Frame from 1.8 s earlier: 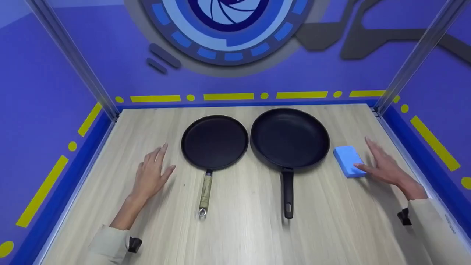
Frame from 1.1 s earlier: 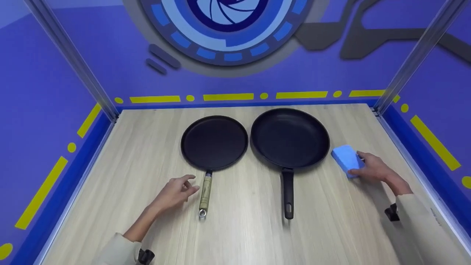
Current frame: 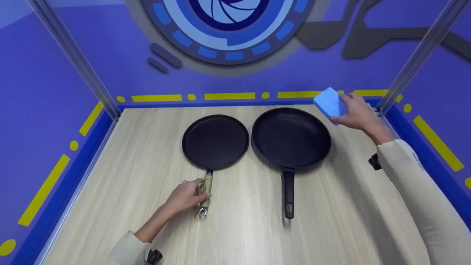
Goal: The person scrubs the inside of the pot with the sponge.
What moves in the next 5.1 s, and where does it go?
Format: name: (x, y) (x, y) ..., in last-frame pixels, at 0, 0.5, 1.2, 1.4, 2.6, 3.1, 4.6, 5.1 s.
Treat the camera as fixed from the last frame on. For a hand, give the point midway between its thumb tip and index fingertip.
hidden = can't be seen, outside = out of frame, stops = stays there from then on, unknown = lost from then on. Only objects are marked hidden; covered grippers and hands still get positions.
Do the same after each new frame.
blue sponge: (330, 105) (282, 111) (239, 148) (235, 153) (197, 144) (207, 129) (204, 151) (203, 130)
right hand: (337, 109) (289, 115) (245, 150) (240, 157) (203, 149) (213, 134) (211, 157) (208, 136)

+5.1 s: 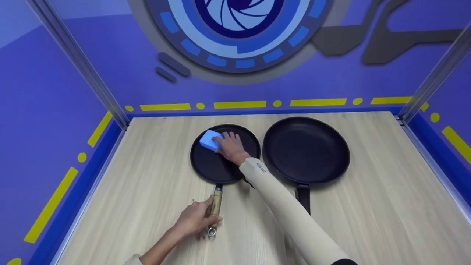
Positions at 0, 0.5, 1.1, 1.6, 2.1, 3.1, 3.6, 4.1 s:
blue sponge: (212, 141) (234, 135) (231, 156) (208, 161) (224, 138) (229, 150) (237, 146) (221, 164)
right hand: (217, 147) (237, 143) (237, 164) (214, 169) (225, 147) (237, 156) (243, 156) (229, 171)

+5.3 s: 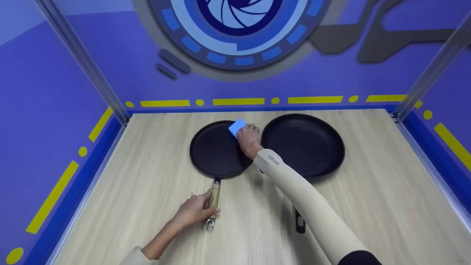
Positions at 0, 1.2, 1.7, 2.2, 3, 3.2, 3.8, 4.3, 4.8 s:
blue sponge: (239, 130) (204, 152) (210, 140) (223, 148) (228, 158) (233, 152) (258, 130) (300, 144) (290, 164)
left hand: (219, 201) (221, 201) (221, 200) (220, 200) (219, 200) (221, 200) (247, 189) (294, 205) (309, 207)
right hand: (247, 136) (209, 161) (215, 149) (229, 157) (235, 164) (240, 156) (265, 138) (306, 151) (295, 168)

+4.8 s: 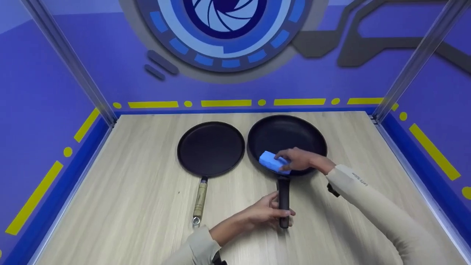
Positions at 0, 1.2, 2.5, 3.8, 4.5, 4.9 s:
blue sponge: (274, 163) (294, 125) (271, 156) (283, 141) (287, 153) (287, 156)
right hand: (279, 167) (302, 130) (275, 161) (287, 148) (292, 160) (292, 162)

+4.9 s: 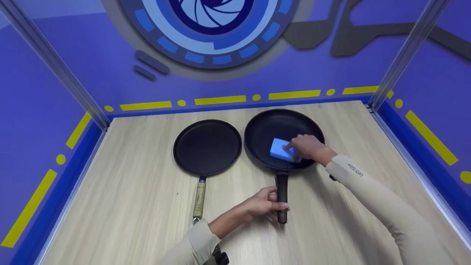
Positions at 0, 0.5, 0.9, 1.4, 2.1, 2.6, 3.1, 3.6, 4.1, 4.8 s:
blue sponge: (284, 150) (290, 131) (289, 147) (285, 147) (281, 153) (265, 137) (270, 146) (275, 156) (274, 136) (270, 154)
left hand: (290, 205) (288, 204) (289, 204) (291, 205) (290, 203) (286, 201) (280, 200) stops
right hand: (290, 156) (294, 138) (293, 153) (292, 152) (288, 159) (272, 143) unknown

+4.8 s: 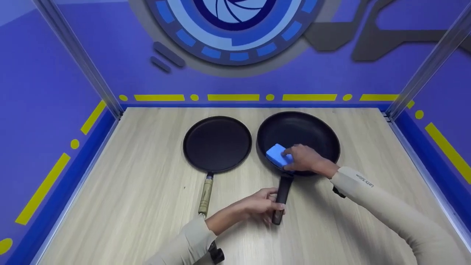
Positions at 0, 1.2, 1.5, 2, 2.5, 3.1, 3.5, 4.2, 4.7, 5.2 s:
blue sponge: (280, 156) (279, 126) (291, 122) (313, 125) (326, 161) (313, 166) (278, 152) (287, 134) (282, 141) (298, 136)
right hand: (286, 164) (284, 132) (299, 126) (323, 130) (335, 156) (313, 168) (282, 157) (290, 139) (288, 147) (303, 144)

